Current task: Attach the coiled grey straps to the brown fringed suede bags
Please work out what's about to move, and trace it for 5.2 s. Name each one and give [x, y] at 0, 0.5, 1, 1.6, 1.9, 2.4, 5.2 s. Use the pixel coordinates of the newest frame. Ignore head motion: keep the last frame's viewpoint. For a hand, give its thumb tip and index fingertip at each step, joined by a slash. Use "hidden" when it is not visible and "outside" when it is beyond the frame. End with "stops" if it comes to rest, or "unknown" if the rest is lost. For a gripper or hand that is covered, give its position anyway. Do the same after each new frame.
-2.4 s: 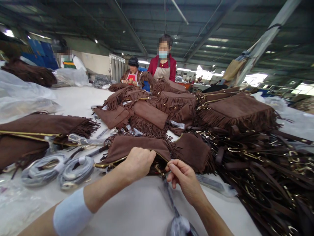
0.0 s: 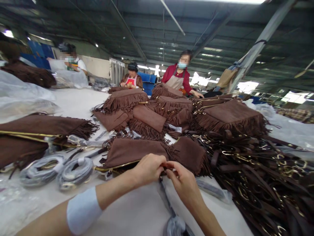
brown fringed suede bag: [133, 153] [142, 158] [146, 167] [141, 164] [141, 162] [136, 169] [57, 133]
coiled grey strap: [43, 170] [43, 170] [43, 170] [43, 170] [43, 170] [43, 170] [76, 177]
left hand: [162, 167]/[166, 168] [124, 151]/[125, 154] [129, 157]/[131, 161] [125, 162]/[124, 168] [128, 167]/[129, 171] [97, 179]/[97, 186] [90, 164]/[80, 160]

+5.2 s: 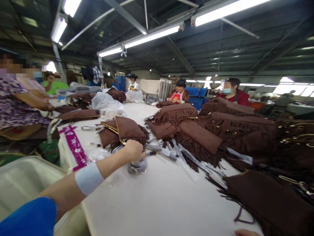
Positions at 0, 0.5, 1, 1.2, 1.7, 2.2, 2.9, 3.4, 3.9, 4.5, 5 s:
brown fringed suede bag: [270, 202] [270, 202] [270, 202] [270, 202] outside outside [227, 200] [195, 181] stops
coiled grey strap: [137, 165] [175, 215] [184, 224] stops
coiled grey strap: [139, 159] [162, 176] [168, 182] [169, 184] stops
left hand: [148, 159]/[141, 154] [178, 196]/[173, 185] [214, 176]/[216, 174] [214, 174]/[213, 173] outside [236, 204]/[227, 198] [177, 188]/[178, 192] [113, 168]/[119, 157] [118, 193]/[123, 169] [128, 190]/[131, 170] [128, 190]/[130, 170]

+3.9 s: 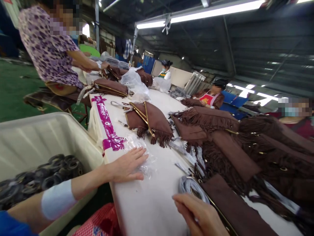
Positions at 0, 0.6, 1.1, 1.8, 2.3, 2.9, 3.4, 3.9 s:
brown fringed suede bag: [235, 208] [235, 208] [235, 208] [235, 208] [235, 208] [235, 208] [235, 208] outside
left hand: [144, 180]/[149, 157] [152, 180]/[156, 161] [152, 179]/[156, 161] [151, 177]/[157, 160] [161, 179]/[163, 175] outside outside outside
right hand: [179, 207]/[172, 205] [161, 171]/[161, 177] [160, 169]/[159, 173] [223, 216]/[229, 233] unknown

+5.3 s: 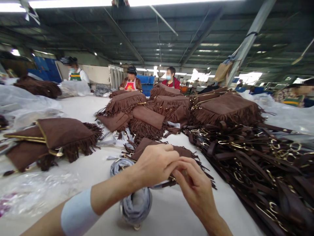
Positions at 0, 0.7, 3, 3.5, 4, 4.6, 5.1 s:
brown fringed suede bag: [164, 154] [170, 157] [160, 152] [160, 151] [160, 150] [156, 149] [156, 148]
left hand: [179, 162]/[172, 170] [158, 151]/[157, 154] [173, 156]/[179, 154] unknown
right hand: [176, 170]/[173, 171] [171, 176]/[171, 183] [184, 166]/[182, 170] [182, 163]/[180, 163] [182, 162]/[178, 162] [201, 152]/[193, 151] [206, 150]/[198, 150]

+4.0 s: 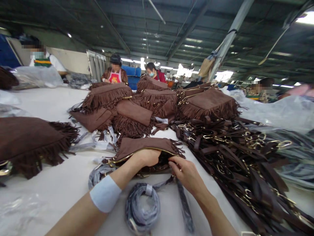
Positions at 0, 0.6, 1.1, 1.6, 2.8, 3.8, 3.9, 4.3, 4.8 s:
brown fringed suede bag: [147, 149] [143, 150] [143, 149] [143, 149] [142, 148] [140, 149] [138, 149] [153, 155] [148, 151]
coiled grey strap: [142, 207] [142, 207] [142, 207] [142, 207] [142, 207] [142, 207] [142, 207] [145, 191] hidden
thin clear plastic tag fastener: hidden hidden [183, 151] [177, 153] [175, 154] hidden hidden hidden hidden
left hand: [158, 155]/[161, 156] [175, 169]/[176, 167] [175, 157]/[173, 159] [174, 160]/[174, 160] [172, 155]/[172, 158] [174, 160]/[178, 162] [166, 166]/[175, 161] [134, 151]/[134, 154] [132, 155]/[139, 155]
right hand: [171, 161]/[166, 161] [190, 152]/[182, 151] [195, 149]/[187, 149] unknown

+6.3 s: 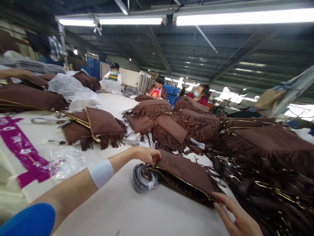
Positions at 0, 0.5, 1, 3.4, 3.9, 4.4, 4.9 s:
brown fringed suede bag: [185, 175] [187, 177] [185, 176] [172, 133] [101, 120] [96, 123] [96, 123]
left hand: [149, 165]/[161, 162] [152, 167]/[160, 164] [153, 170]/[152, 171] [176, 136]/[177, 140] [92, 116]/[93, 122] [100, 165]/[111, 156] [79, 190]/[92, 162]
right hand: [216, 204]/[213, 195] [151, 174]/[154, 167] [160, 169]/[161, 169] unknown

